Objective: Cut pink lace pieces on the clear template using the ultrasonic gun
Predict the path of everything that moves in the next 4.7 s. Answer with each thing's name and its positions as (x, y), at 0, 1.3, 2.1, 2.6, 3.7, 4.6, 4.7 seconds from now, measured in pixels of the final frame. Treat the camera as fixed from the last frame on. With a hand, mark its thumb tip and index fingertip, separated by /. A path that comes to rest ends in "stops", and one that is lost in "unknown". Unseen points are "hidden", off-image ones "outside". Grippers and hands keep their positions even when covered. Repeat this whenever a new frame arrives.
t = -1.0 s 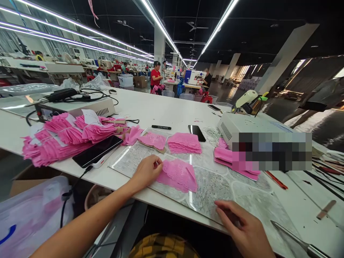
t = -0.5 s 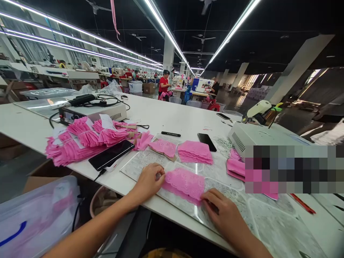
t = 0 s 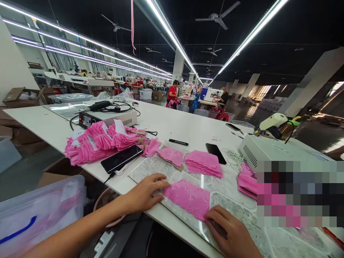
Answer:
pink lace piece: (187, 198) (169, 156) (165, 152) stops
pink lace piece: hidden hidden (200, 157) (204, 156) (188, 189) stops
left hand: (162, 197)/(170, 189) (158, 154)/(155, 156) (192, 156)/(191, 153) (197, 151)/(195, 149) (191, 159)/(190, 157) (196, 154)/(194, 150) (195, 155)/(193, 151)
right hand: (206, 220)/(202, 220) (184, 165)/(180, 165) (208, 162)/(207, 162) (220, 162)/(212, 160) (200, 161)/(200, 160) (198, 147)/(200, 146) (202, 145)/(204, 144)

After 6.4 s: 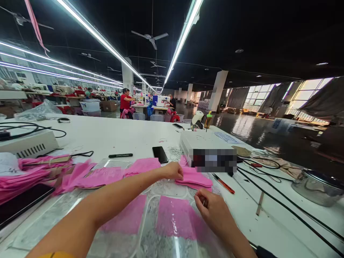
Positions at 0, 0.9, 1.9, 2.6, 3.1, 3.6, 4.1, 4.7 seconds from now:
plain pink fabric piece: hidden (187, 170) (180, 218) (189, 217) (187, 214) (185, 216) stops
plain pink fabric piece: hidden (187, 170) (178, 217) (188, 215) (188, 214) (186, 216) (164, 200) (121, 217)
right hand: (196, 195)/(198, 204) (193, 176)/(193, 170) (194, 230)/(185, 230) (203, 233)/(195, 231) (204, 233)/(195, 232) (208, 227)/(205, 214) (162, 212)/(169, 215) (141, 214)/(137, 215)

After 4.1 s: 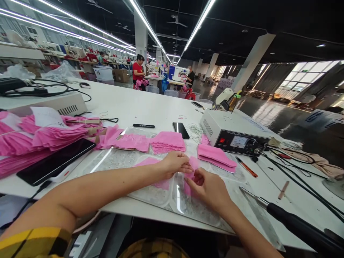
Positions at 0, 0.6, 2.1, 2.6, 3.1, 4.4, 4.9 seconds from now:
plain pink fabric piece: (191, 168) (146, 173) (148, 174) (151, 171) (153, 171) (179, 156) (179, 156)
left hand: (192, 157)/(191, 161) (138, 173)/(138, 176) (145, 165)/(146, 167) (144, 164)/(144, 165) (139, 164)/(143, 161) (194, 197)/(204, 179) (207, 197)/(217, 189)
right hand: (189, 177)/(195, 180) (170, 175)/(166, 175) (170, 181)/(162, 183) (170, 180)/(162, 181) (170, 180)/(162, 180) (237, 210)/(230, 195) (259, 224)/(253, 213)

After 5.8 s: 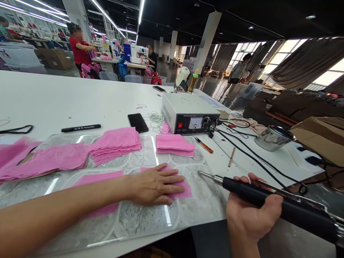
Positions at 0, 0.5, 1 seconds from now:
black ultrasonic gun: (274, 204) (277, 215) (276, 215)
right hand: (273, 194)/(260, 184) (276, 207)/(262, 198) (264, 203)/(254, 198)

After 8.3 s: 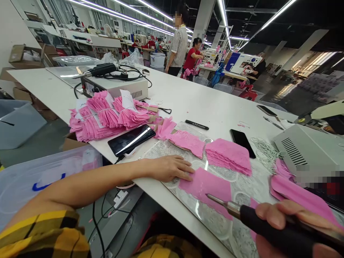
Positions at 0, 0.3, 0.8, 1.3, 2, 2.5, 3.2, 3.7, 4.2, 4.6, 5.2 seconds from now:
black ultrasonic gun: (293, 233) (259, 216) (249, 210) (255, 208) (253, 202) (251, 201) (307, 215) outside outside outside outside
left hand: (176, 173)/(192, 183) (176, 173)/(190, 183) (176, 174)/(189, 184) (170, 172)/(179, 182) (170, 175)/(179, 185) (170, 177)/(180, 185) (169, 172)/(185, 181) (204, 187)/(214, 189) (221, 204)/(230, 195) stops
right hand: (321, 245)/(295, 220) (246, 200)/(242, 192) (237, 198)/(233, 192) (242, 193)/(241, 185) (237, 188)/(234, 182) (235, 188)/(233, 181) (278, 191)/(274, 183) (317, 191)/(317, 189) (313, 188)/(312, 186) (313, 189)/(310, 186) (308, 186)/(307, 186)

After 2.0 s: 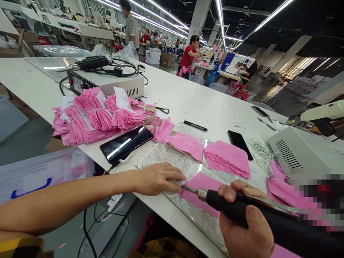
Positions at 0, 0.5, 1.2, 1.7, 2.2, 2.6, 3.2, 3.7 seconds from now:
black ultrasonic gun: (266, 219) (264, 217) (327, 236) outside outside outside outside (318, 194)
left hand: (170, 183)/(180, 192) (170, 184)/(180, 193) (169, 179)/(186, 189) (207, 195)/(216, 196) (223, 211)/(232, 201) (223, 212)/(232, 201) (223, 211)/(231, 200) (189, 187)/(197, 183)
right hand: (247, 202)/(243, 194) (245, 201)/(241, 193) (292, 207)/(286, 196) (326, 201)/(325, 199) (321, 198)/(319, 195) (321, 199)/(317, 196) (315, 195)/(314, 195) (278, 173)/(278, 171)

